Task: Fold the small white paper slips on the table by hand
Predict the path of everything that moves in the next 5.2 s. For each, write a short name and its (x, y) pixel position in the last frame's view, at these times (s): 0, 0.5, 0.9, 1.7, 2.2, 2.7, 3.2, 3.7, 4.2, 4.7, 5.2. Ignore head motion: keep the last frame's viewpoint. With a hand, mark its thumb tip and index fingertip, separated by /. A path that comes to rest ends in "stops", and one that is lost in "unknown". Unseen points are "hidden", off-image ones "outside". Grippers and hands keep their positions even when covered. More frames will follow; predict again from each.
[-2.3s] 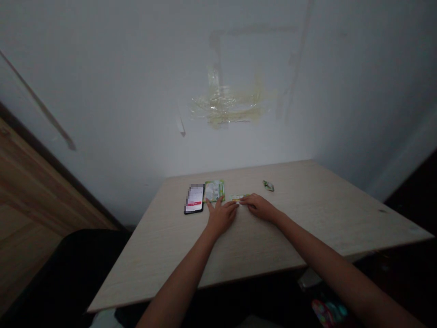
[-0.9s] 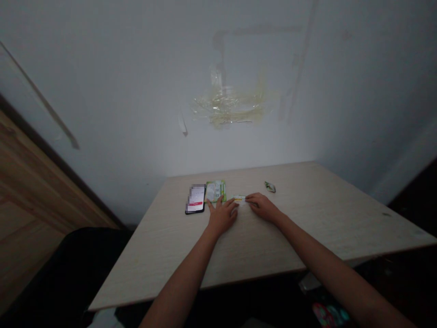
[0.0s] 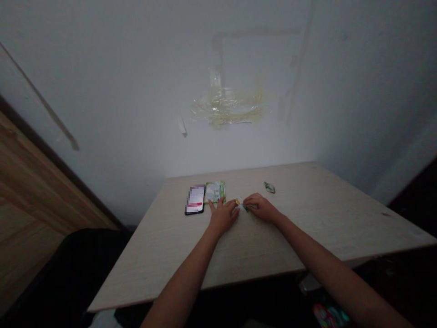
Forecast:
right hand: (249, 207)/(242, 206) (249, 208)/(242, 208) (246, 210)/(242, 207) (245, 208)/(245, 209) (243, 208)/(244, 209) (244, 205)/(244, 205) (244, 205)/(245, 201) (246, 202)/(245, 200) (249, 200)/(247, 194) (245, 204)/(246, 202) (246, 199)/(246, 198)

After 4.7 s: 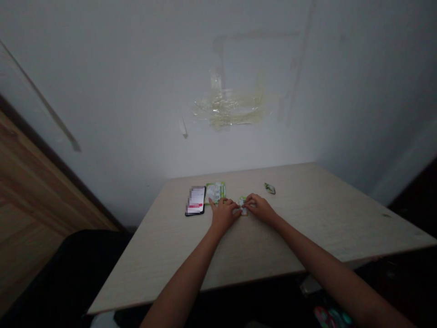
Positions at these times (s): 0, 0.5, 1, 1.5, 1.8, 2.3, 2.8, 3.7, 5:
right hand: (246, 205)/(246, 203) (246, 200)/(246, 199) (247, 200)/(245, 196) (244, 201)/(244, 201) (244, 203)/(244, 201) (245, 208)/(243, 202) (246, 211)/(243, 203) (248, 206)/(246, 205) (246, 200)/(241, 194)

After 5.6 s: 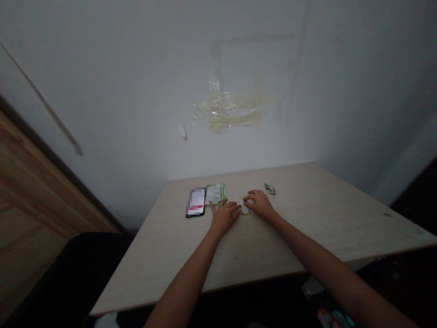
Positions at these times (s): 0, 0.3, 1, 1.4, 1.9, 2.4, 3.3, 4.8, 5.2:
left hand: (240, 211)/(242, 207) (240, 211)/(242, 206) (239, 211)/(241, 207) (238, 210)/(235, 202) (235, 210)/(233, 201) (231, 205)/(234, 204) (240, 211)/(239, 207) (240, 211)/(240, 208) (240, 211)/(242, 206)
right hand: (245, 203)/(244, 199) (245, 206)/(244, 200) (245, 213)/(243, 200) (248, 207)/(244, 205) (249, 206)/(245, 205) (249, 203)/(246, 202) (251, 204)/(247, 202) (248, 208)/(243, 206) (249, 208)/(244, 206)

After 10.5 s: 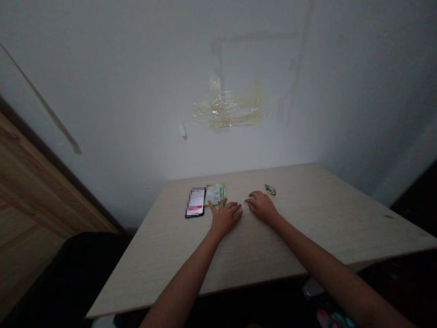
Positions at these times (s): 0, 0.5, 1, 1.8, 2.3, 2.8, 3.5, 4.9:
left hand: (241, 212)/(243, 206) (238, 209)/(240, 204) (235, 211)/(237, 207) (232, 210)/(233, 205) (237, 212)/(239, 208) (237, 212)/(240, 208) (238, 213)/(241, 207) (237, 210)/(240, 204)

